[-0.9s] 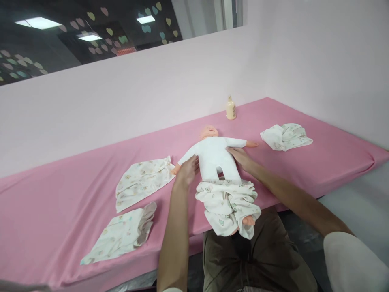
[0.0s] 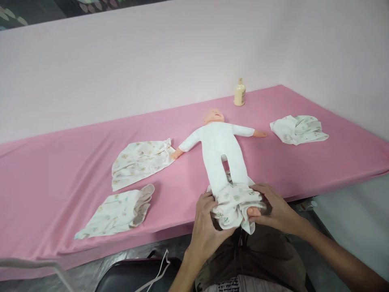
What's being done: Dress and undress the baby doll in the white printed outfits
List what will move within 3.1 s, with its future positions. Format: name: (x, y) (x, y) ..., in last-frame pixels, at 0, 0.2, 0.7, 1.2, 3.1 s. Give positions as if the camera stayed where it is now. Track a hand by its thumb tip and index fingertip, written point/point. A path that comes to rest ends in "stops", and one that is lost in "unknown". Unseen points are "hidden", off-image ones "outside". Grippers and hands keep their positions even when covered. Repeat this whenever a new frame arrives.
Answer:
white pants with green print: (236, 206) (239, 213) (241, 219) (241, 224) (235, 121)
left hand: (232, 223)/(219, 202) (231, 226)/(220, 211) (232, 228)/(215, 201) (229, 223)/(225, 207) (190, 91)/(187, 101)
right hand: (251, 218)/(248, 190) (252, 215)/(249, 196) (250, 215)/(247, 199) (249, 216)/(244, 203) (279, 79)/(270, 75)

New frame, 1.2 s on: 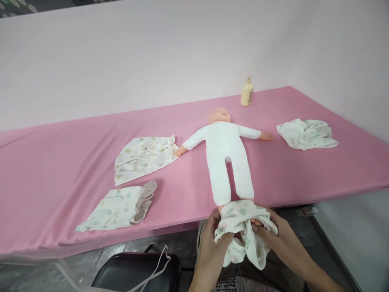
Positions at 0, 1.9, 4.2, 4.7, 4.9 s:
white pants with green print: (244, 230) (247, 123) (220, 129) (227, 132) (226, 134)
left hand: (232, 227)/(228, 209) (201, 89)/(197, 100) (212, 75)/(214, 96) unknown
right hand: (253, 222)/(247, 207) (299, 81)/(288, 76) (217, 108)/(221, 113) (256, 67)/(261, 75) (237, 91)/(237, 98)

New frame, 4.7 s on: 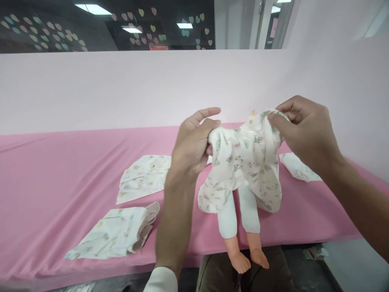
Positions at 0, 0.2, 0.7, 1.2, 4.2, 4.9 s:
white pants with green print: (244, 162) (247, 166) (254, 159) (302, 137) (361, 165) (361, 165)
white shirt with yellow print: (143, 177) (143, 177) (143, 177) (143, 177) (194, 132) (243, 164)
right hand: (272, 117)/(276, 123) (260, 135)/(259, 139) (258, 137)/(258, 117) (319, 83)/(337, 58) (239, 150)/(240, 129) (263, 145)/(255, 138)

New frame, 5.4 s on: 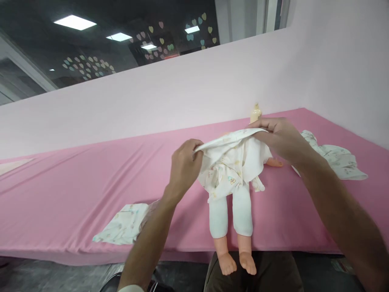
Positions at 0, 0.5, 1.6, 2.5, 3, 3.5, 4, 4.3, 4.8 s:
white shirt with yellow print: (231, 162) (244, 137) (248, 147) hidden (224, 132) (238, 174) (233, 180) (231, 181) (213, 187)
left hand: (197, 152)/(204, 148) (170, 140)/(177, 134) (252, 161)/(253, 160) (231, 22)/outside unknown
right hand: (251, 133)/(247, 134) (309, 94)/(307, 93) (265, 115)/(256, 107) (234, 156)/(244, 115) (272, 121)/(269, 129) (264, 132)/(260, 133) (249, 150)/(250, 154) (245, 146)/(240, 152) (262, 160)/(260, 167)

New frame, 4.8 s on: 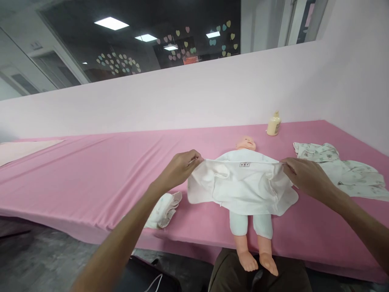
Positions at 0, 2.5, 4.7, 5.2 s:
baby doll: (249, 219) (258, 176) hidden (252, 172)
white shirt with yellow print: (242, 185) (198, 176) (223, 172) (209, 174)
left hand: (202, 158)/(200, 165) (236, 162)/(236, 162) (213, 159)/(211, 159) (232, 155)/(242, 158)
right hand: (287, 166)/(283, 173) (272, 153)/(266, 153) unknown

